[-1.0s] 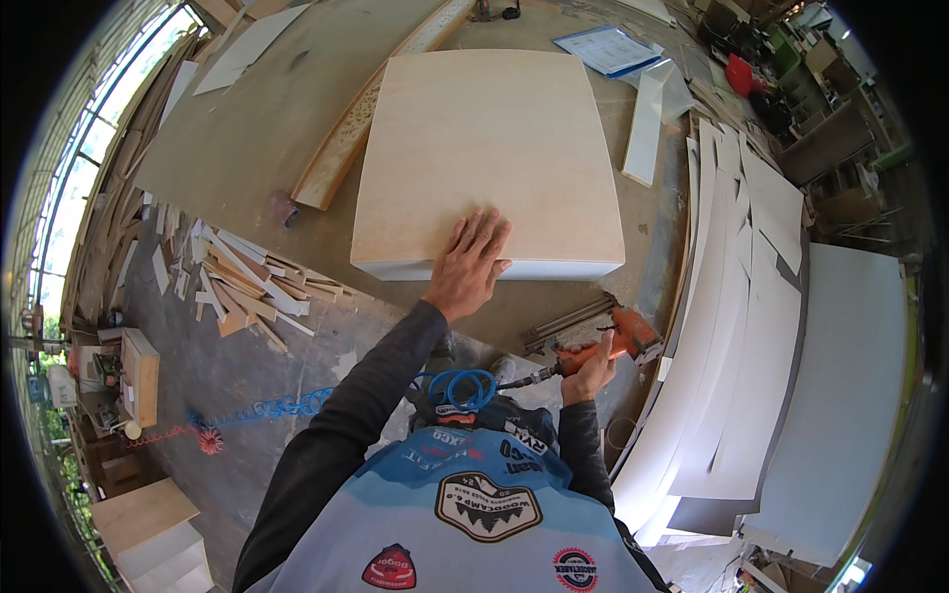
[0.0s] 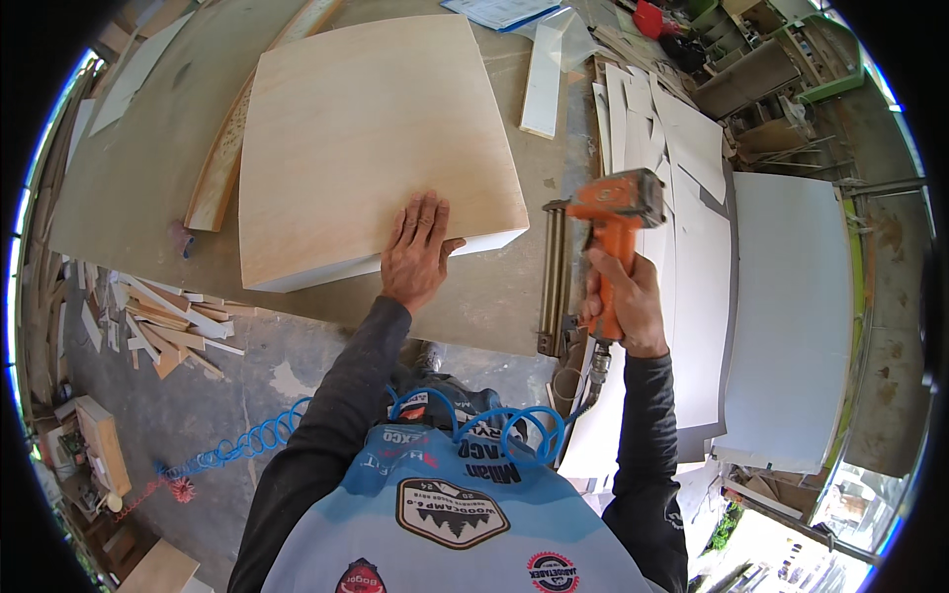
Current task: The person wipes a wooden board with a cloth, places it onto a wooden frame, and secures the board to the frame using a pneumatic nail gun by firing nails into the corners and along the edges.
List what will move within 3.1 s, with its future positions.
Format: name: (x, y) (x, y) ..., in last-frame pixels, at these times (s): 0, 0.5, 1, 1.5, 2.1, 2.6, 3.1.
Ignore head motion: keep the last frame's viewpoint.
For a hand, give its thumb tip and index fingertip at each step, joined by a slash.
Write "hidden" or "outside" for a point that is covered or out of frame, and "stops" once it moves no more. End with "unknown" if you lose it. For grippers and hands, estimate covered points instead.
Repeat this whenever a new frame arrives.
orange pneumatic nail gun: (605, 237) (580, 238) (581, 235) (573, 237) (568, 243) (346, 250) (314, 254)
left hand: (459, 240)/(445, 201) (461, 239)/(446, 202) (463, 239)/(446, 201) (461, 238)/(446, 200) (470, 240)/(458, 207) (323, 299)/(323, 284) (302, 289)/(327, 278)
right hand: (598, 250)/(596, 267) (575, 256)/(580, 276) (576, 253)/(582, 274) (568, 259)/(570, 268) (562, 264)/(559, 268) (348, 282)/(362, 286) (296, 294)/(310, 299)

